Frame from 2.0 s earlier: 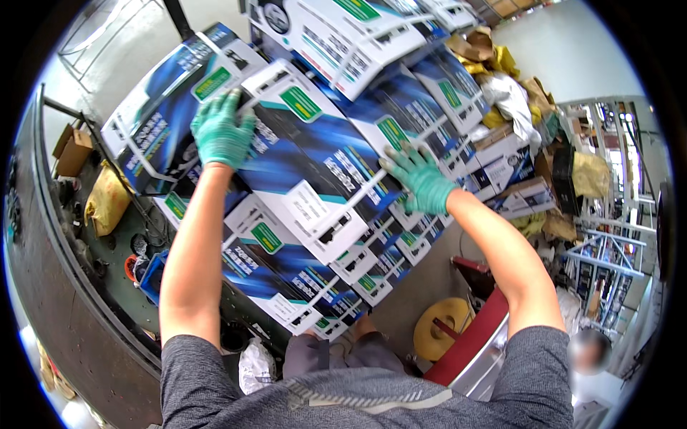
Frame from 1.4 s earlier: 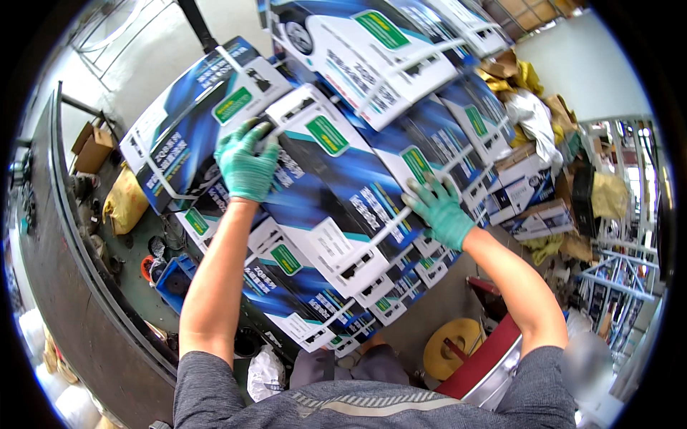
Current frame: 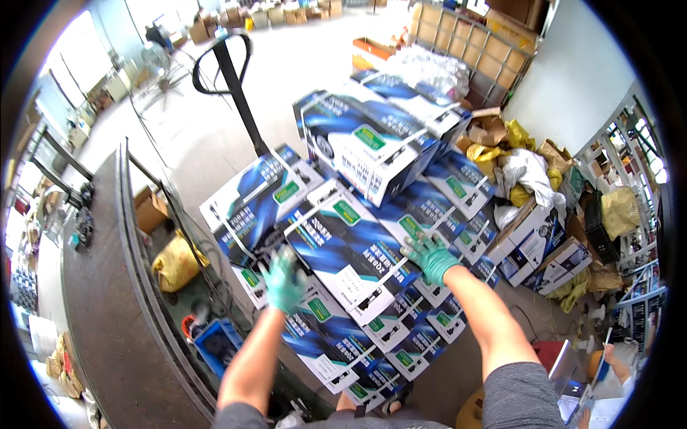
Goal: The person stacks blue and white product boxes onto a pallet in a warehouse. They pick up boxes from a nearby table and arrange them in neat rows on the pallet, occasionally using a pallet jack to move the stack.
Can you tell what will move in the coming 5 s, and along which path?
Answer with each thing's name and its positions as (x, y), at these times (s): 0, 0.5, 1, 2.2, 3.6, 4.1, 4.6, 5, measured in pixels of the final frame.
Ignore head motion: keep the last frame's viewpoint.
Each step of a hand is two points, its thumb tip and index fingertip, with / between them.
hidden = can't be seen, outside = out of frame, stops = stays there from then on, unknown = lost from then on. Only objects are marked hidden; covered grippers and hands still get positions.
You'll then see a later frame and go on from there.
left hand: (299, 275)/(292, 251) (293, 419)/(294, 419) (335, 408)/(329, 401) (338, 415)/(335, 410) (326, 423)/(327, 419) (333, 420)/(335, 416) (331, 419)/(334, 415) (328, 416)/(331, 412)
right hand: (425, 273)/(402, 250) (420, 366)/(416, 353) (461, 412)/(458, 410) (455, 408)/(453, 402) (447, 414)/(446, 410) (448, 412)/(448, 406) (452, 413)/(451, 408) (455, 413)/(454, 407)

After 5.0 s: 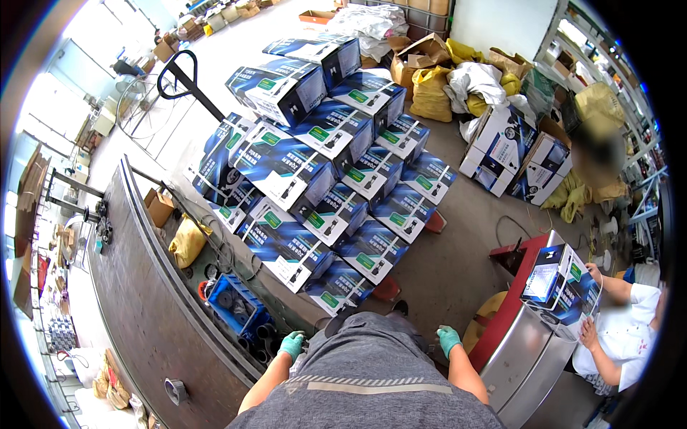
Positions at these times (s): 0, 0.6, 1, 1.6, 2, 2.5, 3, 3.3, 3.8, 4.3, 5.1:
blue and white product box: (561, 284) (561, 284) (561, 284) (551, 295) (539, 312) (480, 291) (242, 157) (241, 126) (242, 124) (243, 124) (231, 138)
left hand: (302, 334)/(306, 331) (298, 319)/(303, 316) (308, 289)/(311, 286) (499, 269)/(492, 271) (516, 267)/(515, 281) (442, 262)/(445, 266) (155, 190)/(171, 163) (180, 136)/(191, 132) (219, 141)/(215, 144) (228, 163)/(237, 156) (362, 278)/(356, 270)
right hand: (438, 330)/(438, 325) (450, 330)/(454, 324) (561, 308)/(566, 303) (594, 284)/(597, 286) (580, 328)/(583, 328) (547, 308)/(540, 301) (361, 146)/(345, 141) (305, 115)/(302, 115) (290, 160)/(303, 133) (286, 159)/(300, 135) (520, 359)/(521, 362)

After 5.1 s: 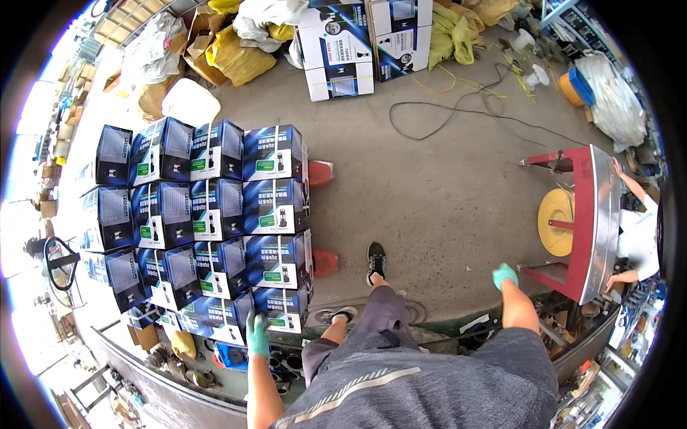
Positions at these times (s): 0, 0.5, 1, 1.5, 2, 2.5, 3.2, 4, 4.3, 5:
left hand: (258, 321)/(254, 312) (300, 317)/(302, 317) (304, 195)/(307, 197) (213, 145)/(208, 148) (107, 174)/(98, 183) (104, 189)/(104, 202) (117, 210)/(121, 220) (80, 229)/(85, 233) (56, 242)/(60, 247) (56, 220)/(57, 215)
right hand: (494, 271)/(499, 270) (407, 225)/(409, 213) (480, 165)/(486, 170) (355, 43)/(356, 45) (227, 47)/(230, 49) (99, 131)/(105, 138) (77, 169)/(77, 177) (56, 279)/(53, 281) (61, 279)/(61, 283) (65, 272)/(63, 276)

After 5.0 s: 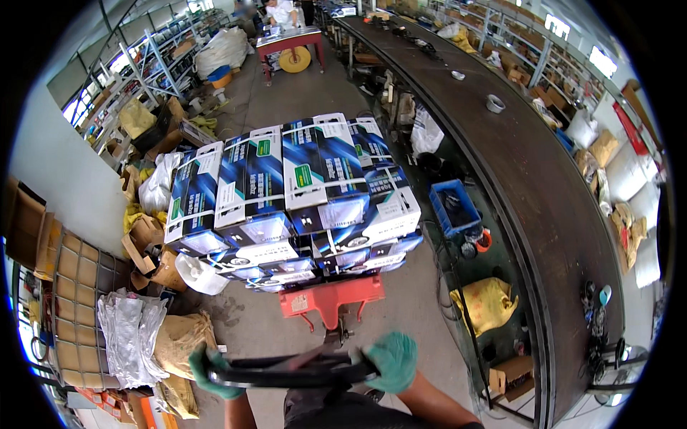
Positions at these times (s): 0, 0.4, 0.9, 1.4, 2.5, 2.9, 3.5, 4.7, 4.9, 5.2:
red pallet jack with black handle: (331, 327) (323, 310) (329, 332) (308, 361) (309, 343) (302, 356) (303, 359) (318, 361) (315, 357) (290, 363)
left hand: (209, 351)/(202, 346) (207, 354)/(204, 351) (216, 345)/(209, 340) (235, 349)/(225, 341) (203, 334)/(201, 329) (215, 323)/(214, 318) (235, 329)/(231, 324) (260, 354)/(250, 342) (264, 350)/(254, 339) (285, 363)/(275, 347)
right hand: (355, 357)/(363, 349) (355, 356)/(364, 348) (355, 348)/(362, 340) (364, 328)/(372, 326) (324, 356)/(329, 348) (340, 354)/(346, 347) (358, 327)/(366, 320) (372, 322)/(380, 315) (380, 314)/(387, 305) (405, 292)/(414, 282)

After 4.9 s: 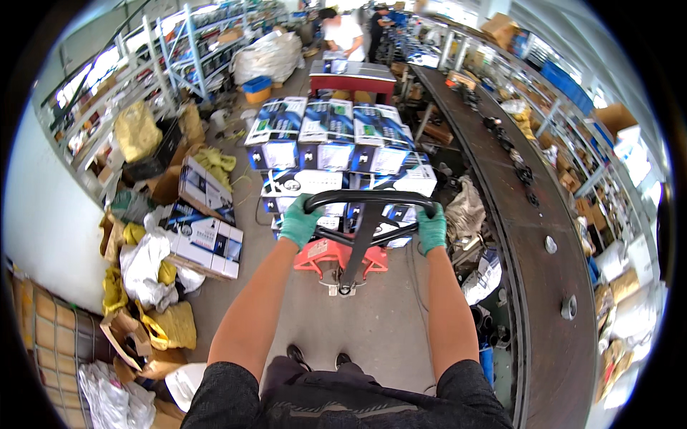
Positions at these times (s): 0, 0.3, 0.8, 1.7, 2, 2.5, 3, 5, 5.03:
red pallet jack with black handle: (360, 238) (340, 235) (366, 214) stops
left hand: (324, 209)/(318, 200) (338, 225)/(336, 206) (280, 222)/(290, 217) (193, 196)/(195, 198) (185, 171)/(187, 173) (190, 139)/(192, 143) (166, 199)/(166, 204) (290, 85)/(291, 87) (295, 81)/(296, 83)
right hand: (418, 208)/(424, 203) (433, 211)/(439, 205) (375, 310)/(376, 313) (273, 121)/(282, 113) (273, 126)/(286, 119) (273, 123)/(284, 118) (273, 123)/(284, 118) (286, 112)/(290, 116) (289, 110)/(292, 114)

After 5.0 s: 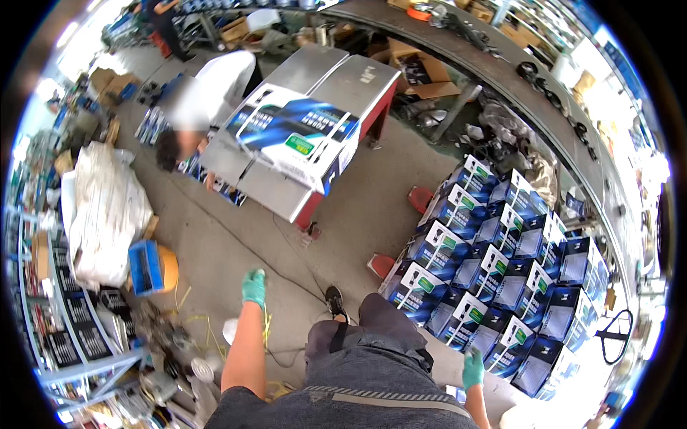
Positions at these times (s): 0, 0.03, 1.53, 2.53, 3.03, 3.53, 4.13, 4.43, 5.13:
blue and white product box: (292, 134) (292, 134) (361, 138) (550, 171) (557, 215) stops
left hand: (265, 270)/(264, 266) (260, 253)/(260, 249) (290, 110)/(305, 114) (581, 158)/(577, 162) (564, 207)/(567, 207) (558, 200)/(564, 200) (525, 159)/(527, 166) (498, 128)/(493, 130) (502, 142)/(499, 146)
right hand: (471, 355)/(475, 349) (463, 348)/(466, 342) (426, 151)/(419, 149) (527, 199)/(531, 196) (528, 207)/(545, 221) (525, 213)/(543, 224) (523, 171)/(534, 179) (423, 166)/(417, 171) (392, 142)/(391, 148)

